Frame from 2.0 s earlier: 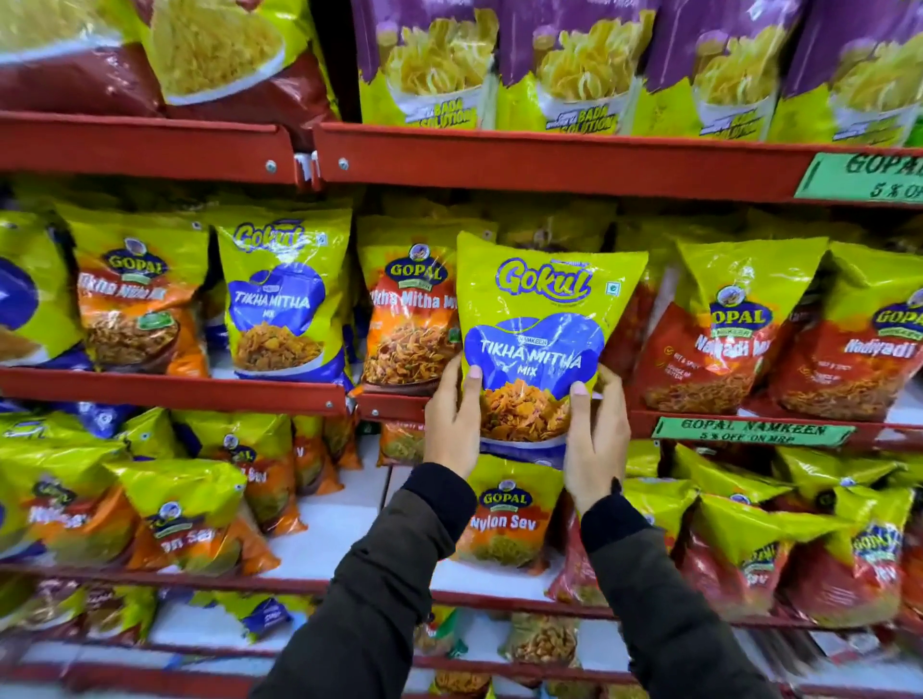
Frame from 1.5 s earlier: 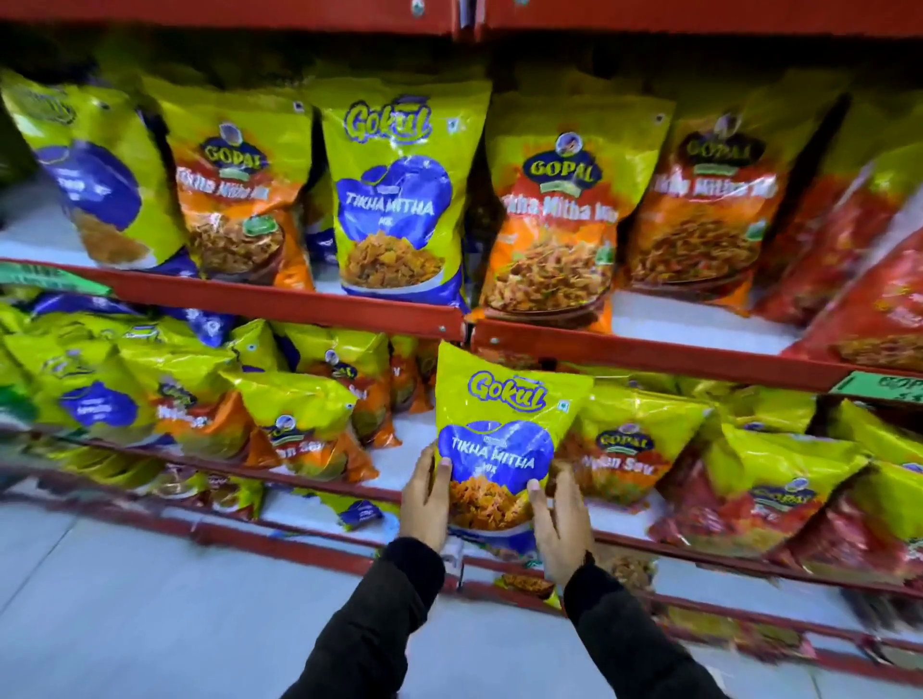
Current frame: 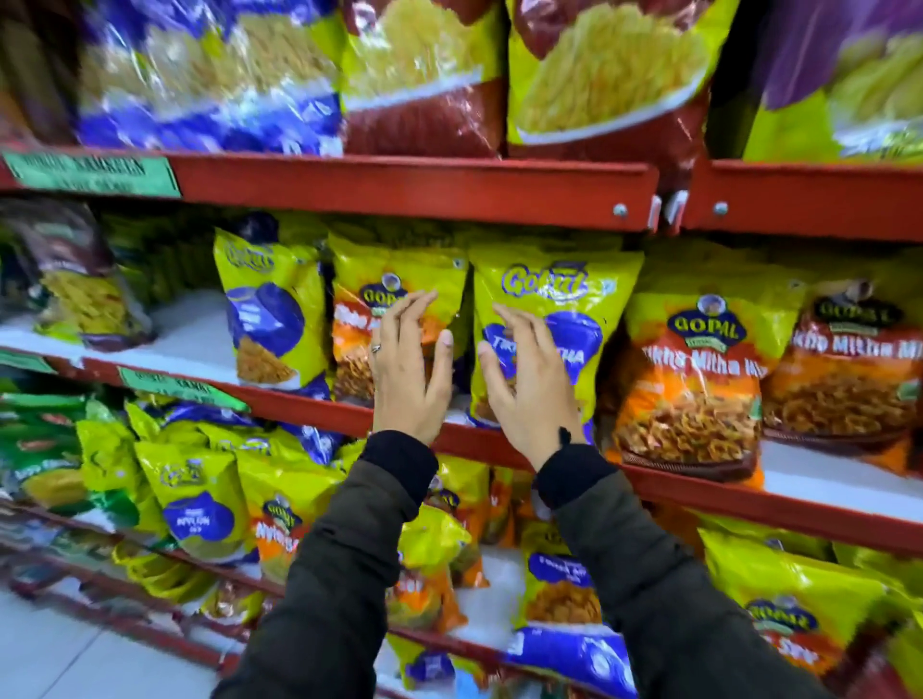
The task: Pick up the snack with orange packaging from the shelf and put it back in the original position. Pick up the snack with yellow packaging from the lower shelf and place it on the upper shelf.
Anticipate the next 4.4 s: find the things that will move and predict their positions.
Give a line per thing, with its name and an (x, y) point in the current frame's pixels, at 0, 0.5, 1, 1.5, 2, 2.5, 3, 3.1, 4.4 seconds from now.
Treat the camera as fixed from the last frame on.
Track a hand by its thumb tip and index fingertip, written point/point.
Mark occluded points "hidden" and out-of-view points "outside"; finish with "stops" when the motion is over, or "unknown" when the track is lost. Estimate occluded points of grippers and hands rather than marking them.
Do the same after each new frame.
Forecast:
orange Gopal Tikha Mitha Mix packet: (387, 320) (396, 331) (383, 325) (573, 449) (734, 531) outside (901, 397) (887, 393) (865, 393)
left hand: (442, 330)/(433, 294) (340, 301)/(340, 310) (309, 290)/(304, 289) (452, 367)/(457, 400) (610, 430)/(609, 468) (854, 350)/(844, 379) (852, 311)/(842, 335) (840, 309)/(828, 331) (544, 534)/(521, 569)
right hand: (483, 343)/(495, 309) (435, 309)/(447, 323) (448, 304)/(460, 308) (726, 379)/(707, 384) outside outside outside outside (598, 563)/(609, 595)

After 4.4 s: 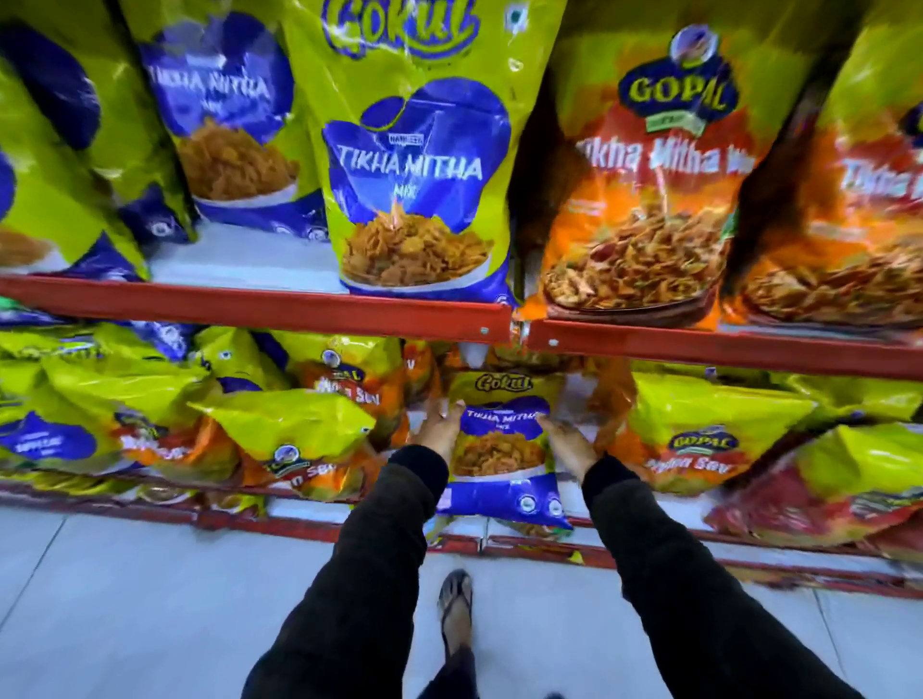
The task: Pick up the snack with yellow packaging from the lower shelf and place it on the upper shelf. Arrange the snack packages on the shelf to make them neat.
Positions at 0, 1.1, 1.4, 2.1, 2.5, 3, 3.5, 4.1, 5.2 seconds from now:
yellow and blue Gokul Tikha Mitha Mix packet: (502, 440) (407, 362) (253, 188) (266, 158) (248, 157) (241, 153) (230, 147) (194, 153) (194, 153)
orange Gopal Tikha Mitha Mix packet: (858, 180) (858, 180) (858, 180) (858, 180) (858, 180) (858, 180) (858, 180) (922, 199) (820, 198)
left hand: (469, 390)/(451, 421) (215, 366)/(254, 418) outside (23, 47)/(76, 79) outside (25, 20)/(13, 1) (168, 71)/outside outside/(542, 47) outside
right hand: (527, 410)/(540, 431) (444, 387)/(449, 383) (202, 126)/(215, 151) (229, 103)/(248, 102) outside (181, 5)/outside (250, 42)/outside outside/(805, 48) outside

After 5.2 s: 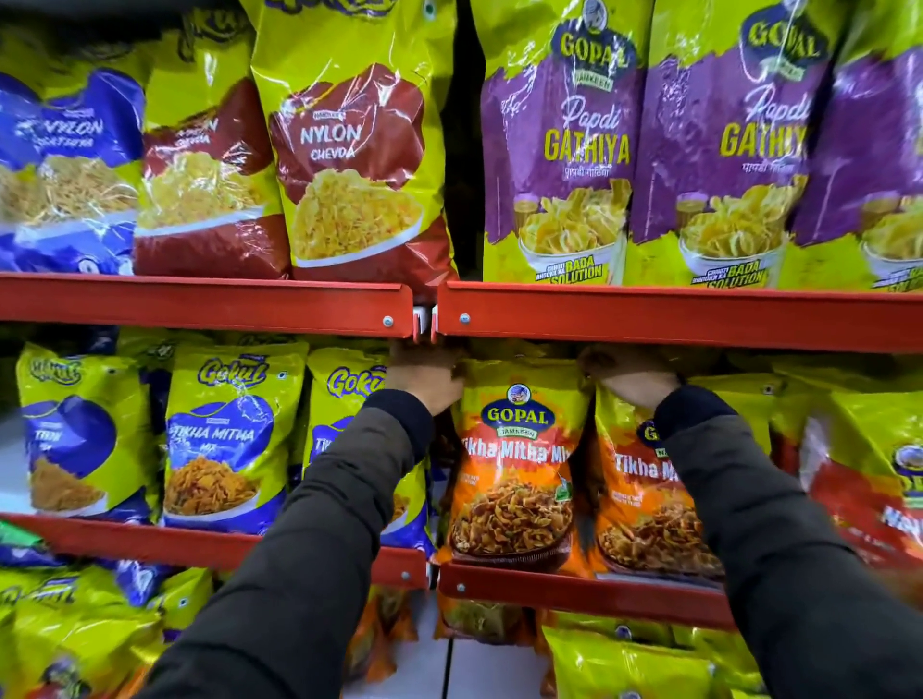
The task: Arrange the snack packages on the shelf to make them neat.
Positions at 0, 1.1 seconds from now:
orange Gopal Tikha Mitha Mix packet: (656, 476) (679, 475)
left hand: (463, 375)/(458, 367) (623, 381)/(610, 393)
right hand: (587, 366)/(585, 378) (797, 385)/(789, 381)

